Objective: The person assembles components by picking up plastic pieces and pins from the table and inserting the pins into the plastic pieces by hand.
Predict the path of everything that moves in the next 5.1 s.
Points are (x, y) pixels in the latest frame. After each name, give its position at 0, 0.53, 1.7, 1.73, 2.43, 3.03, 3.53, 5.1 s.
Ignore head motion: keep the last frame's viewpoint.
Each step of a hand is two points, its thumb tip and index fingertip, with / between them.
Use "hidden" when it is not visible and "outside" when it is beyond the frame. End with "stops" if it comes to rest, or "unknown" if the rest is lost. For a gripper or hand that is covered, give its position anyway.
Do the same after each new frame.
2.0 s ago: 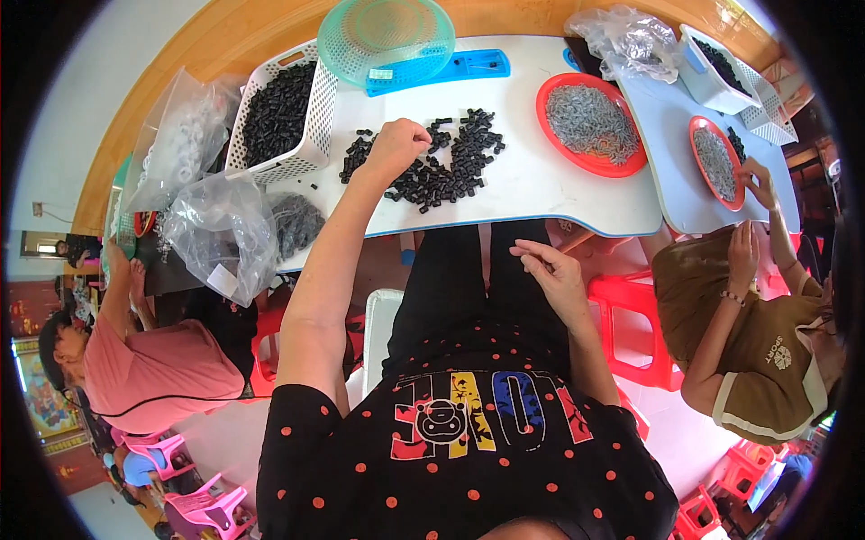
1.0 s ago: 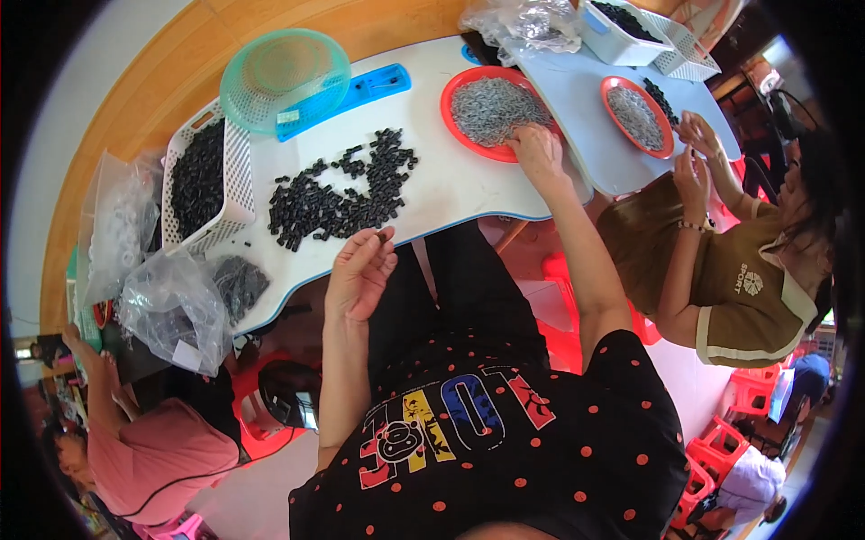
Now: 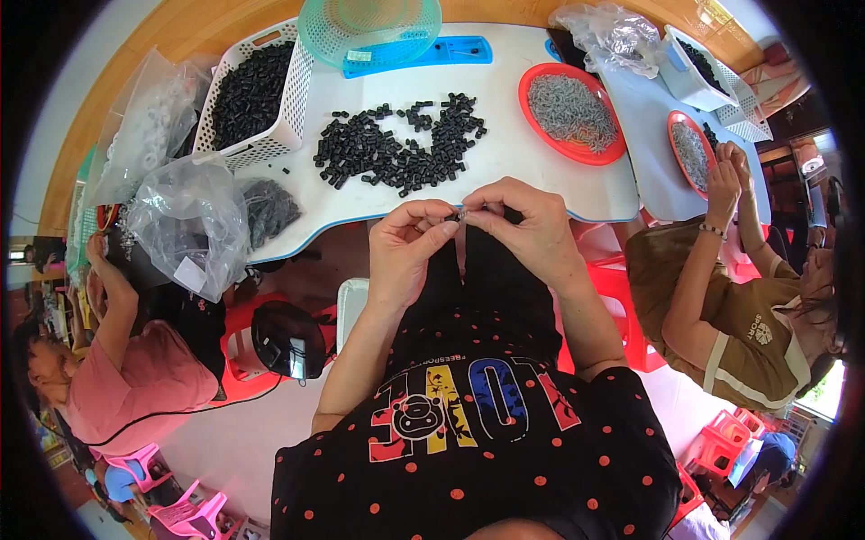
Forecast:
small black plastic piece: (453, 216) (445, 228) (416, 217) (417, 217) (420, 220) (434, 238) (435, 274) (425, 264)
left hand: (444, 244)/(440, 219) (432, 245)/(439, 233) (400, 234)/(407, 224) (401, 233)/(409, 223) (407, 236)/(410, 222) (421, 264)/(420, 241) (423, 291)/(430, 267) (413, 280)/(411, 272)
right hand: (467, 235)/(463, 218) (455, 245)/(453, 236) (434, 233)/(419, 218) (432, 238)/(417, 222) (429, 244)/(423, 228) (433, 275)/(424, 246) (431, 307)/(420, 286) (421, 289)/(432, 284)

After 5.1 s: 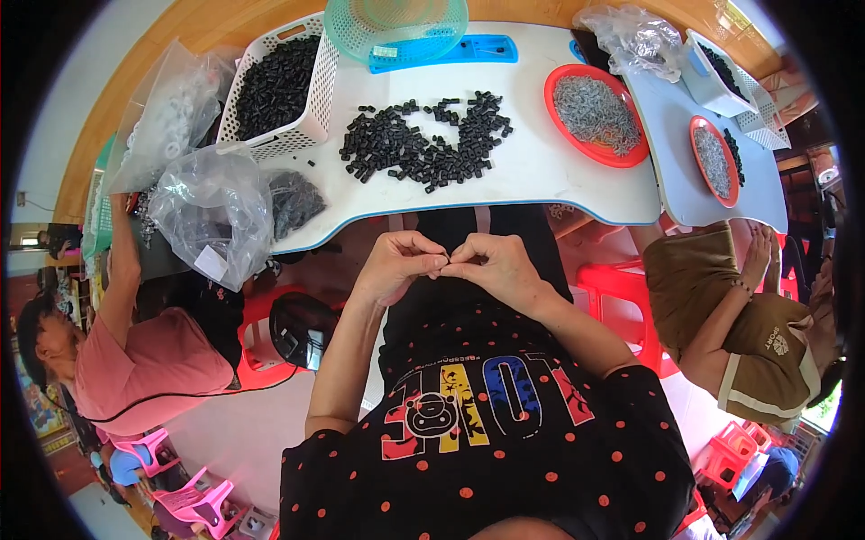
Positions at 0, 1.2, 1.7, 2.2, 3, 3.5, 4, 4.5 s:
small black plastic piece: (447, 259) (453, 246) (458, 241) (455, 237) (461, 232) (461, 231) (463, 236) hidden
left hand: (435, 274)/(433, 267) (440, 256)/(443, 248) (440, 251)/(444, 245) (435, 247)/(442, 240) (439, 243)/(448, 238) (441, 243)/(447, 235) (445, 248)/(449, 238) (453, 268)/(459, 247)
right hand: (443, 283)/(454, 279) (456, 267)/(458, 257) (466, 258)/(463, 247) (472, 248)/(468, 240) (475, 249)/(472, 234) (467, 257)/(467, 241) (467, 262)/(466, 243) (465, 284)/(454, 263)

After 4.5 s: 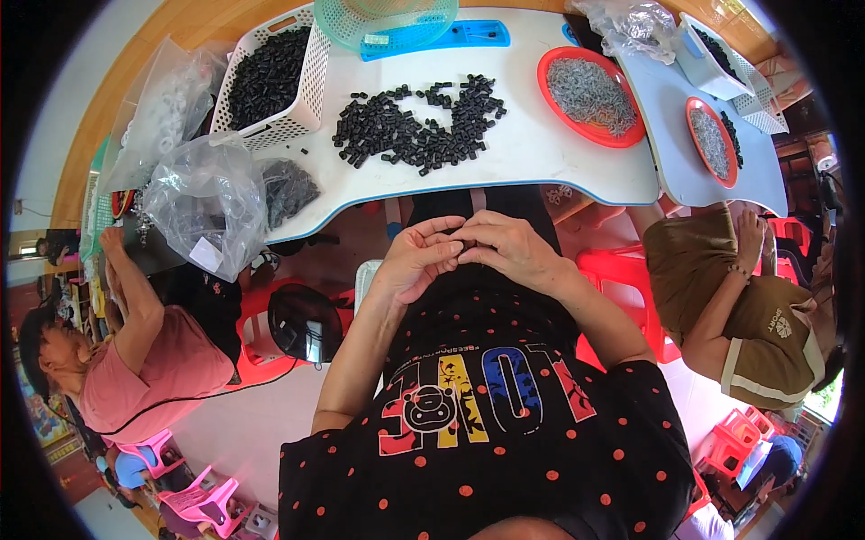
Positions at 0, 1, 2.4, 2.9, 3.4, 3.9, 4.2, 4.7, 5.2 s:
small black plastic piece: hidden hidden hidden hidden hidden (434, 130) (437, 124) (443, 112) (435, 226)
left hand: (449, 256)/(455, 234) (447, 261)/(453, 241) (444, 239)/(445, 216) (450, 238)/(452, 216) (283, 137)/(291, 127) (418, 145)/(419, 139) (428, 145)/(429, 141) (428, 136)/(430, 129) (421, 247)/(422, 236)
right hand: (461, 273)/(450, 252) (454, 277)/(447, 265) (452, 264)/(447, 242) (456, 256)/(452, 238) (482, 257)/(472, 235) (512, 253)/(504, 249) (529, 248)/(521, 245) (601, 151)/(602, 145) (607, 125)/(609, 120)

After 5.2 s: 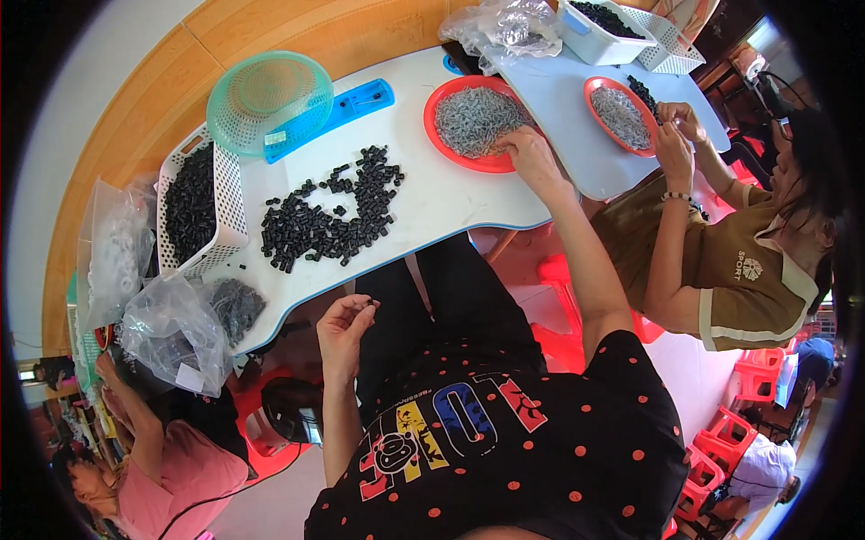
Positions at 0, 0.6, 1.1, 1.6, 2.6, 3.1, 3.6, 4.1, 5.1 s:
small black plastic piece: (374, 302) (387, 312) (372, 303) (379, 308) (354, 317) (345, 318) (355, 300) (355, 309) (362, 313)
small silver metal pin: hidden hidden (451, 202) (379, 306) hidden hidden hidden hidden hidden
small black plastic piece: hidden hidden hidden hidden hidden (336, 199) (367, 289) (353, 309) hidden
left hand: (368, 324)/(365, 314) (382, 331)/(377, 320) (380, 326)/(365, 307) (382, 329)/(373, 312) (362, 337)/(357, 325) (346, 339)/(343, 326) (345, 318)/(347, 308) (350, 324)/(350, 310) (376, 338)/(375, 306)
right hand: (501, 151)/(502, 144) (493, 137)/(496, 133) (457, 218)/(454, 212) (390, 322)/(376, 310) (349, 232)/(348, 228) (344, 216)/(344, 215) (375, 311)/(365, 298) (368, 333)/(360, 322) (385, 350)/(374, 339)

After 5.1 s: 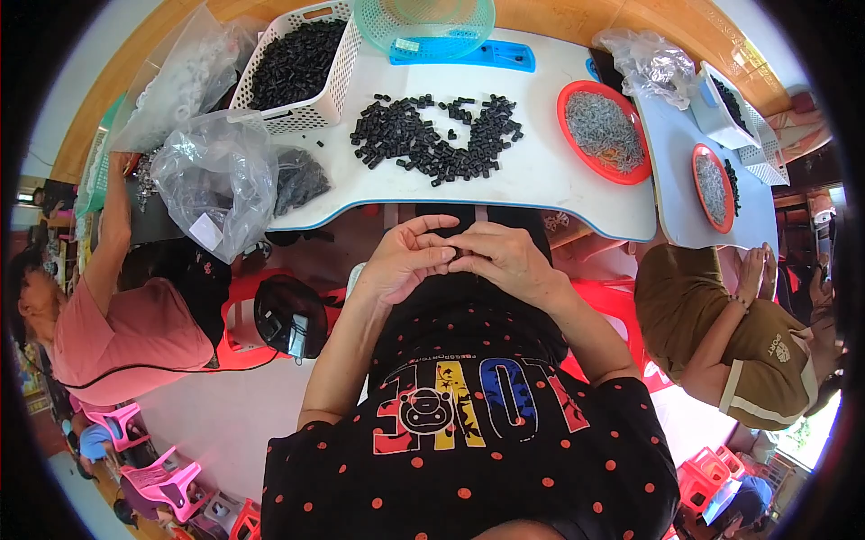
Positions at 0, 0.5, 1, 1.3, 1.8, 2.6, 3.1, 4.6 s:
small black plastic piece: hidden hidden hidden hidden (446, 122) (491, 224) (493, 229) (459, 217)
small silver metal pin: hidden hidden hidden hidden hidden (562, 186) (497, 223) hidden
left hand: (441, 267)/(449, 236) (424, 249)/(435, 232) (380, 124)/(377, 107) (446, 149)/(444, 144) (446, 142)/(446, 134) (476, 247)/(480, 227) (483, 252)/(483, 230) (441, 233)/(450, 217)
right hand: (451, 281)/(445, 265) (457, 274)/(447, 231) (503, 264)/(498, 245) (529, 261)/(526, 243) (604, 191)/(606, 189) (562, 200)/(557, 188) (498, 240)/(493, 227) (476, 232)/(466, 212)

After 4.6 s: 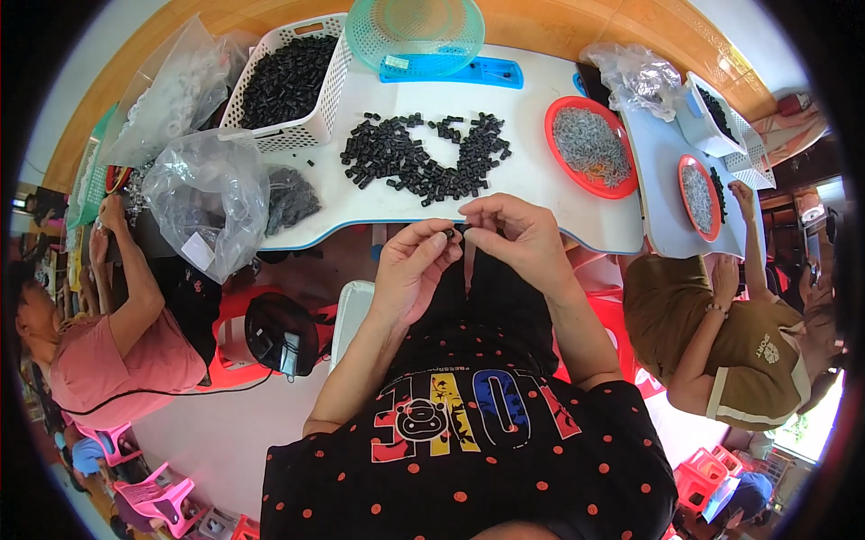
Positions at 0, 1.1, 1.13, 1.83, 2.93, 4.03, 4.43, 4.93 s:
small black plastic piece: (450, 235) (459, 239) (459, 238) (461, 257) (459, 243) (462, 273) (459, 279) hidden
small black plastic piece: (464, 228) (464, 235) (464, 234) (466, 257) (468, 248) hidden hidden hidden
left hand: (433, 251)/(441, 235) (442, 253)/(449, 236) (443, 253)/(449, 236) (448, 271)/(449, 241) (447, 263)/(448, 242) (452, 285)/(454, 254) (449, 292)/(455, 270) (333, 149)/(336, 138)
right hand: (467, 250)/(457, 230) (468, 259)/(468, 245) (467, 260)/(467, 245) (459, 285)/(445, 256) (464, 271)/(464, 245) (459, 299)/(451, 276) (454, 306)/(448, 285) (491, 282)/(483, 260)

